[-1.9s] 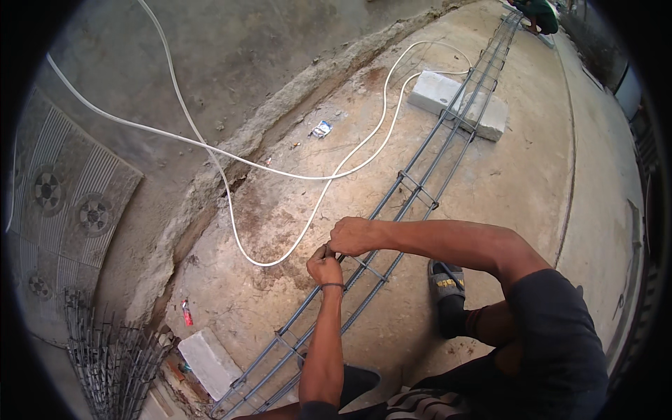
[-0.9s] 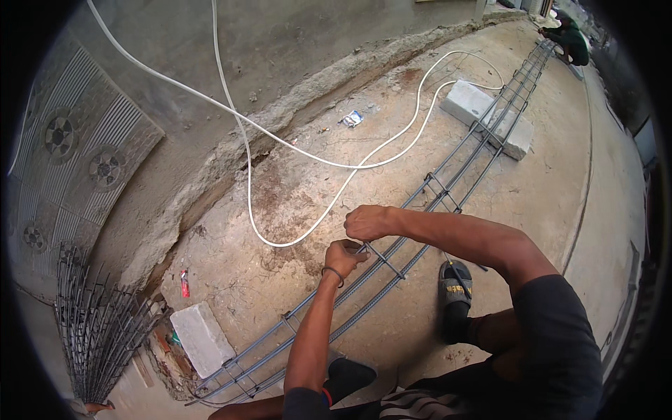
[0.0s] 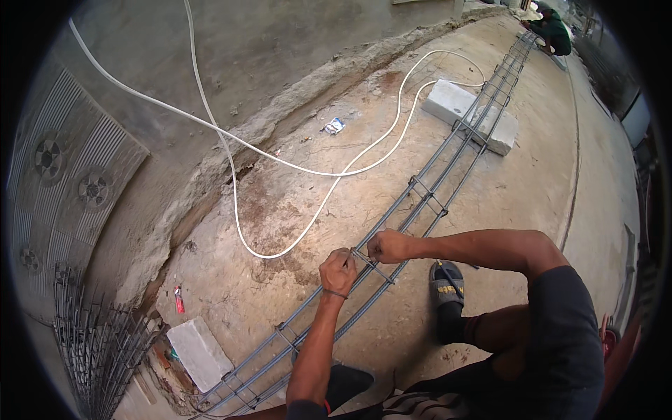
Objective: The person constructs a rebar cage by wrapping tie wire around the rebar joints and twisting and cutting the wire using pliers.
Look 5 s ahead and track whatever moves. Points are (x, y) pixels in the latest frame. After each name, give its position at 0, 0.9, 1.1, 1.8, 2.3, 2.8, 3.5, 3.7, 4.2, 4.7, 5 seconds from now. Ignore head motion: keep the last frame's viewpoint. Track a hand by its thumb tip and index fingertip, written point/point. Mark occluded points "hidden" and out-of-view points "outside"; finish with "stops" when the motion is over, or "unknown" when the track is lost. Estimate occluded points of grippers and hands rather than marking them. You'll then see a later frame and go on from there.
thin tie wire: (356, 252) (348, 247) (348, 254) (342, 255) (348, 246) (342, 245) (334, 231) (338, 237) (347, 251) (338, 234) (330, 231)
left hand: (352, 257)/(350, 253) (336, 238)/(341, 248) (342, 268)/(342, 270) (347, 260)/(340, 252) (337, 244)/(330, 236) (344, 250)/(331, 245) (338, 235)/(340, 236) (333, 228)/(337, 234) (336, 254)/(343, 254) (369, 221)/(362, 216) (324, 246)/(327, 254)
right hand: (374, 257)/(374, 257) (365, 255)/(367, 254) (357, 247)/(362, 245) (353, 254)/(355, 248) (354, 249)/(359, 247) (350, 244)/(349, 239) (347, 244)/(342, 229) (357, 255)/(351, 245) (353, 245)/(359, 246) (327, 228)/(327, 221) (337, 203)/(340, 195)

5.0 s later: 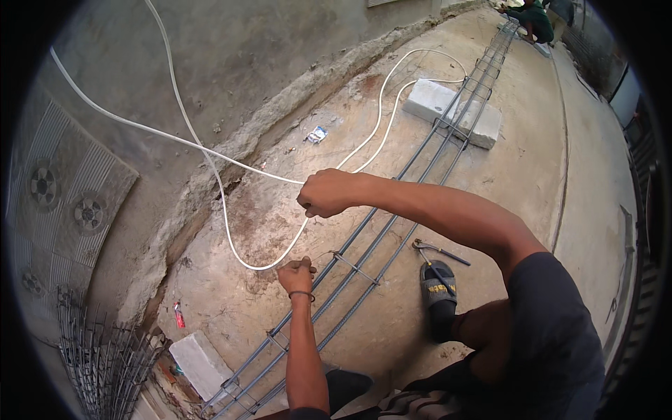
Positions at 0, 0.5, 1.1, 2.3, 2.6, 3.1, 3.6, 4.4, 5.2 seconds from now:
blue-handled pliers: (435, 255) (433, 255) (434, 253) (405, 254) (341, 248) (321, 243) (317, 241) (314, 250) (330, 254)
thin tie wire: (311, 241) (326, 261) (328, 258) (334, 262) (340, 258) stops
left hand: (308, 256)/(311, 264) (319, 266)/(303, 268) (326, 258)/(320, 260) (336, 261)/(334, 257) (347, 263)/(340, 262) (355, 266)/(351, 264) (359, 265)/(353, 263) (361, 264)/(372, 256) (338, 230)/(345, 240)
right hand: (313, 214)/(316, 206) (429, 272)/(436, 256) (433, 251)/(432, 246) (416, 256)/(396, 257) (365, 245)/(360, 255) (350, 237)/(356, 253) (348, 237)/(357, 246) (360, 245)/(360, 240) (368, 242)/(390, 250)

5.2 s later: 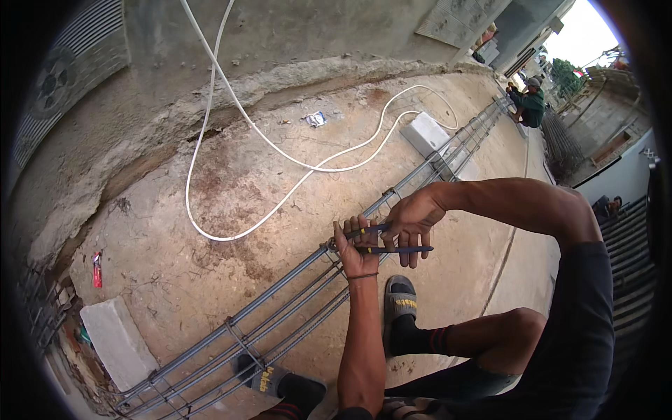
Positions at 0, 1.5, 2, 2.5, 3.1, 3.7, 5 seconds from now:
blue-handled pliers: (373, 239) (375, 240) (363, 234) (368, 223) (359, 226) (519, 277) (470, 223)
left hand: (339, 220)/(346, 232) (344, 223)/(354, 231) (342, 216)/(350, 229) (339, 216)/(352, 223) (369, 237)/(382, 231) (324, 254)/(311, 238) (423, 95)/(405, 97)
right hand: (384, 240)/(396, 254) (396, 257)/(400, 264) (401, 236)/(390, 220) (392, 219)/(386, 213) (385, 223)/(380, 215) (530, 289)/(498, 287) (481, 234)/(467, 234)

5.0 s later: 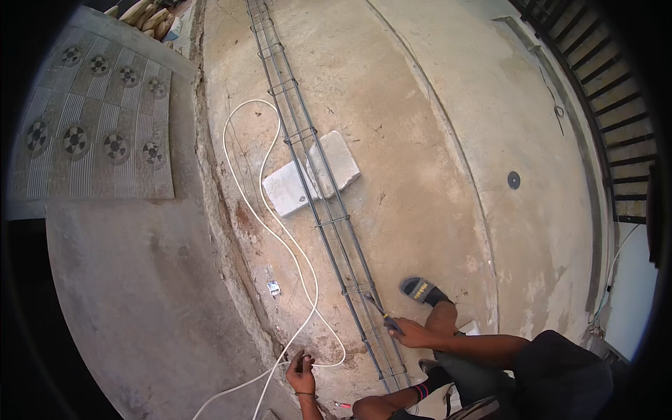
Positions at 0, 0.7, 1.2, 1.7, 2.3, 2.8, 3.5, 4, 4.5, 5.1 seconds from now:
long steel rebar cage: (334, 223) (334, 223) (334, 223) (353, 258) (379, 296) (388, 290) (409, 271) (356, 187) stops
blue-handled pliers: (383, 314) (460, 320) (350, 351) (353, 362) (372, 341) (375, 344) (403, 335) (421, 321) (374, 228) (398, 246)
thin tie wire: hidden hidden hidden hidden hidden hidden hidden hidden (232, 178) (266, 205)
left hand: (307, 357)/(303, 351) (225, 314)/(228, 304) (192, 241)/(201, 237) (340, 232)/(348, 219) (351, 226)/(350, 220) (361, 230)/(359, 222) (382, 230)/(381, 220) (311, 154)/(315, 145) (240, 203)/(237, 202) (248, 199)/(250, 198)
right hand: (390, 332)/(387, 324) (448, 325)/(462, 327) (327, 364)/(332, 362) (347, 360)/(346, 362) (367, 338)/(370, 338) (372, 343)/(375, 343) (399, 331)/(398, 331) (402, 329)/(412, 331) (361, 243)/(371, 241) (379, 254)/(386, 254)

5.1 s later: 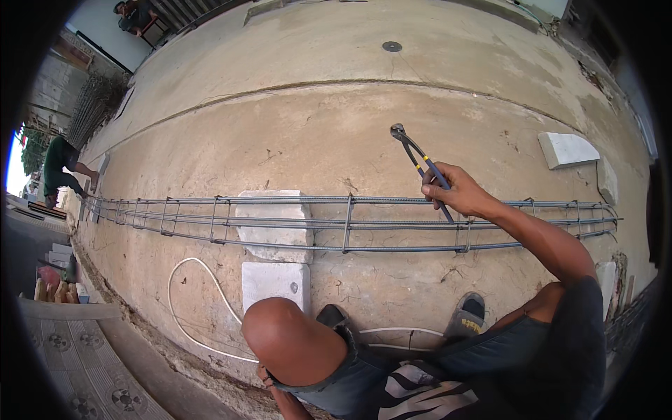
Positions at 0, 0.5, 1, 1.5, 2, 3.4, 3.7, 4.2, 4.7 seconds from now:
blue-handled pliers: (423, 168) (476, 77) (590, 272) (540, 333) stops
thin tie wire: (266, 333) (374, 235) (548, 265) (582, 292) (599, 342) (460, 250) (457, 248) (459, 245) (457, 257)
left hand: (265, 357)/(267, 354) (370, 230)/(365, 222) (505, 272)/(519, 263) (523, 267)/(533, 269) (533, 251)/(552, 260) (469, 237)/(459, 230) (466, 235)/(454, 230) (464, 232)/(460, 231) (460, 261)/(460, 258)
right hand: (424, 190)/(428, 184) (494, 126)/(494, 102) (583, 275)/(597, 276) (548, 284)/(563, 267) (593, 314)/(592, 311) (457, 257)/(458, 249) (458, 256)/(457, 250) (454, 254)/(453, 249) (453, 254)/(448, 254)

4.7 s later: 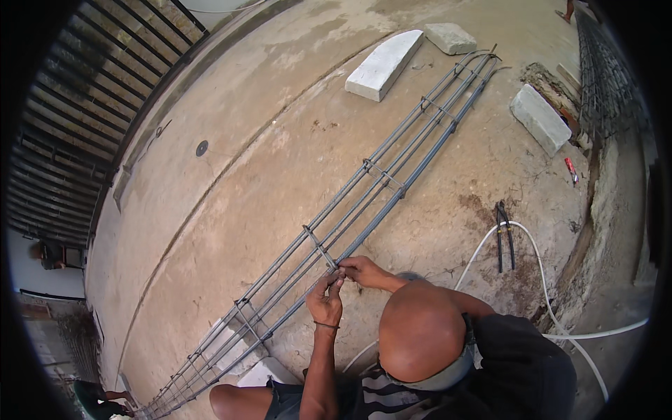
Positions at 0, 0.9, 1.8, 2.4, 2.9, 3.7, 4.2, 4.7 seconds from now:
thin tie wire: (341, 273) (336, 274) (332, 270) (350, 277) (350, 276) (348, 272) (351, 278) (341, 287)
left hand: (338, 279)/(337, 276) (330, 285)/(325, 275) (326, 269)/(325, 262) (338, 274)/(340, 274) (349, 271)/(353, 281) (351, 278)/(346, 273) (341, 272)/(338, 273) (332, 282)/(339, 287)
right hand: (340, 270)/(340, 273) (334, 279)/(344, 275) (342, 276)/(342, 274) (358, 275)/(356, 281) (352, 284)/(354, 282) (347, 262)/(350, 265) (350, 269)/(347, 274) (340, 285)/(348, 286)

